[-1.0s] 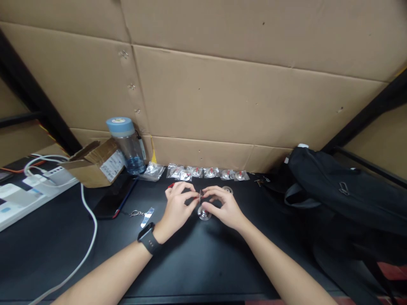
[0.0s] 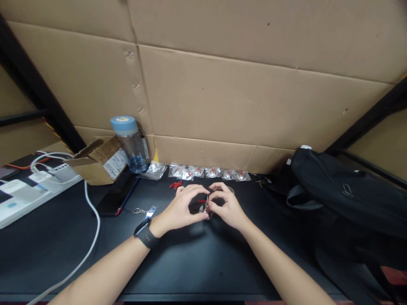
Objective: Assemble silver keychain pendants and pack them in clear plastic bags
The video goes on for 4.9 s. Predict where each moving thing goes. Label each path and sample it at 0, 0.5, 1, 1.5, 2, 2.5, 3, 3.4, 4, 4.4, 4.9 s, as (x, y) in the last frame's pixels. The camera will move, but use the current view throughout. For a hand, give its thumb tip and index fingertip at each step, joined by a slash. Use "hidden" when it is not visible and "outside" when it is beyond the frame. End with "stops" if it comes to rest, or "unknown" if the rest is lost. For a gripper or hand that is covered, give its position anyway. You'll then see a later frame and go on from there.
silver metal disc: (207, 203) (199, 204) (191, 200) (198, 201) (198, 188) (203, 194) (201, 198) (205, 195) (209, 193) stops
silver metal disc with red pin: (205, 211) (205, 211) (205, 211) (208, 202) (217, 187) (211, 191) (204, 200) (206, 206) (203, 224) stops
small red pin: (202, 202) (204, 204) (195, 200) (195, 200) (195, 189) (199, 194) (198, 197) (199, 195) (203, 194) stops
left hand: (207, 214)/(209, 194) (198, 210)/(206, 201) (196, 199)/(197, 200) (196, 198)/(196, 201) (195, 187)/(196, 190) (200, 192)/(200, 194) (201, 195)/(202, 196) (191, 185)/(191, 182) (152, 176)/(154, 172) (143, 176)/(147, 175) (145, 173)/(147, 174)
right hand: (209, 203)/(209, 205) (210, 205)/(209, 206) (213, 208)/(208, 200) (212, 200)/(211, 203) (222, 188)/(220, 192) (215, 192)/(213, 195) (207, 198)/(202, 189) (208, 195)/(204, 185) (208, 200)/(207, 187) stops

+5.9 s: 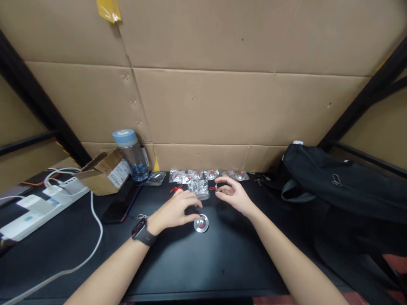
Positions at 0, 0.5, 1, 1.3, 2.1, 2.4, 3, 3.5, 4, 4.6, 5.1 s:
silver metal disc: (216, 188) (211, 199) (203, 223) (203, 224) (214, 220) (219, 207) (219, 206) (210, 204) hidden hidden hidden
silver metal disc with red pin: (202, 223) (202, 223) (202, 223) (202, 225) (213, 220) (218, 207) (217, 207) (208, 205) hidden hidden hidden
clear plastic bag: (199, 189) (199, 189) (199, 189) (200, 191) (201, 192) (200, 193) (201, 195) (201, 195) (203, 198) stops
small red pin: (212, 189) (208, 195) (201, 224) (201, 224) hidden hidden (220, 204) hidden hidden hidden hidden
left hand: (203, 215)/(204, 208) (199, 228)/(200, 213) (190, 198)/(196, 190) (197, 206)/(202, 202) (196, 205)/(202, 203) (196, 207)/(203, 205) (202, 221)/(213, 213) (201, 220)/(214, 214) (200, 221)/(214, 217) (198, 206)/(203, 201) (199, 198)/(199, 201)
right hand: (217, 194)/(217, 182) (213, 209)/(220, 201) (210, 235)/(197, 220) (209, 231)/(197, 224) (218, 224)/(211, 221) (221, 213)/(211, 208) (217, 212)/(218, 207) (213, 207)/(212, 205) (212, 197)/(213, 195) (214, 204)/(211, 200) (213, 195)/(214, 198)

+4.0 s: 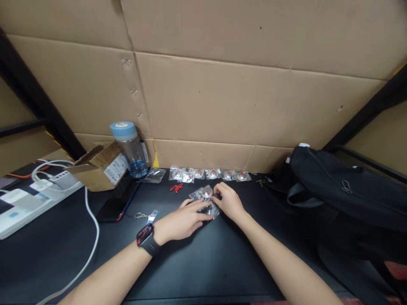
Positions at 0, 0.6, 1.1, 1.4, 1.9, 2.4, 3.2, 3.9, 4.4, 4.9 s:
silver metal disc: hidden hidden hidden hidden hidden hidden (230, 192) (228, 190) (209, 198) (204, 199)
clear plastic bag: (205, 198) (205, 198) (207, 196) (205, 196) (206, 200) (205, 191) (207, 180) stops
left hand: (201, 222)/(216, 219) (200, 206)/(205, 201) (201, 198)/(200, 201) (198, 198)/(202, 193) (200, 206)/(202, 203) (197, 200)/(196, 195) (201, 213)/(209, 211) (183, 186)/(183, 188) (200, 196)/(201, 194) (200, 199)/(203, 201)
right hand: (214, 197)/(215, 195) (216, 204)/(214, 200) (216, 196)/(217, 198) (215, 194)/(211, 191) (212, 201)/(207, 199) (213, 191)/(212, 188) (228, 198)/(224, 190) (230, 192)/(226, 183) (213, 206)/(212, 190) (206, 210)/(207, 196)

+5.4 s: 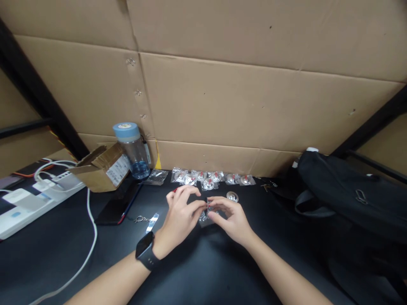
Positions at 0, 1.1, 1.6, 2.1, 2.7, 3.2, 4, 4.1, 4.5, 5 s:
silver metal disc: (207, 206) (212, 208) (198, 208) (193, 221) (193, 221) (193, 221) hidden hidden hidden hidden
silver metal disc: (232, 197) (232, 197) (232, 197) (234, 197) (233, 196) (212, 201) (208, 202) (207, 202) (208, 202) (208, 205)
small red pin: hidden (212, 214) (201, 216) (192, 218) (192, 218) hidden hidden hidden hidden hidden
left hand: (202, 204)/(206, 206) (211, 215)/(215, 211) (198, 205)/(200, 207) (188, 196)/(190, 196) (183, 188)/(183, 191) (206, 201)/(208, 198) (204, 202)/(206, 202) (203, 202)/(205, 202) (202, 202)/(206, 203) (201, 204)/(205, 203)
right hand: (210, 214)/(209, 206) (216, 209)/(216, 212) (235, 201)/(231, 189) (234, 202)/(229, 194) (231, 195)/(233, 189) (212, 206)/(215, 202) (210, 211)/(214, 204) (210, 211)/(215, 203) (210, 213)/(214, 204) (208, 214)/(208, 199)

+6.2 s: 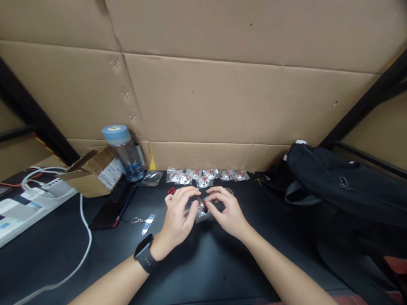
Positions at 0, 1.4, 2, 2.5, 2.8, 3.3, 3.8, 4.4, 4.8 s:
silver metal disc: hidden (189, 200) (200, 201) (201, 199) (201, 201) (217, 189) (218, 189) (219, 207) (219, 211)
silver metal disc: (203, 205) (233, 212) (209, 200) (204, 199) (203, 201) (219, 189) (219, 189) (219, 208) (219, 212)
clear plastic bag: (203, 215) (203, 215) (203, 215) (203, 215) (203, 215) (205, 209) (204, 210) (201, 204) (201, 204)
small red pin: hidden (187, 198) (197, 200) (203, 195) (206, 193) (212, 188) (212, 188) (224, 206) (219, 206)
small red pin: (205, 206) (235, 209) (212, 200) hidden hidden hidden hidden hidden hidden
left hand: (197, 202)/(202, 198) (186, 196)/(185, 200) (195, 197)/(196, 201) (198, 196)/(200, 201) (198, 198)/(199, 200) (195, 213)/(201, 217) (188, 218)/(207, 222) (197, 226)/(211, 219) (201, 232)/(213, 219)
right hand: (208, 203)/(206, 204) (238, 210)/(234, 210) (217, 198)/(216, 200) (207, 202)/(206, 203) (206, 202)/(204, 191) (220, 189)/(218, 181) (220, 189)/(219, 181) (222, 215)/(213, 203) (221, 219)/(216, 210)

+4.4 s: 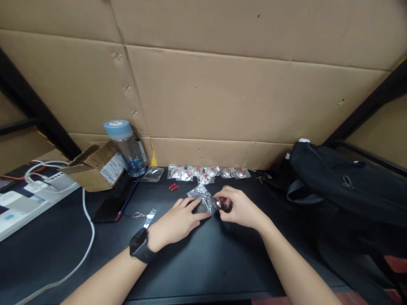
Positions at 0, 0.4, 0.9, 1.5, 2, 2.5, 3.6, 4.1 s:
silver metal disc: (221, 203) (220, 207) (214, 206) (208, 199) hidden hidden hidden hidden
silver metal disc: (221, 205) (220, 209) (214, 208) (208, 200) hidden hidden hidden hidden
clear plastic bag: (202, 200) (202, 201) (202, 200) (201, 198) (203, 201) (204, 203) (200, 196) (224, 174)
left hand: (198, 221)/(212, 215) (202, 227)/(214, 216) (200, 230)/(213, 216) (200, 231)/(213, 214) (196, 234)/(210, 220) (196, 206)/(199, 202) (196, 199)/(197, 197) (163, 176)/(166, 174)
right hand: (223, 212)/(215, 200) (222, 216)/(217, 207) (212, 213)/(211, 205) (210, 204)/(211, 198) (209, 195)/(208, 190) (213, 205)/(210, 200) (207, 199)/(202, 197) (226, 175)/(225, 172)

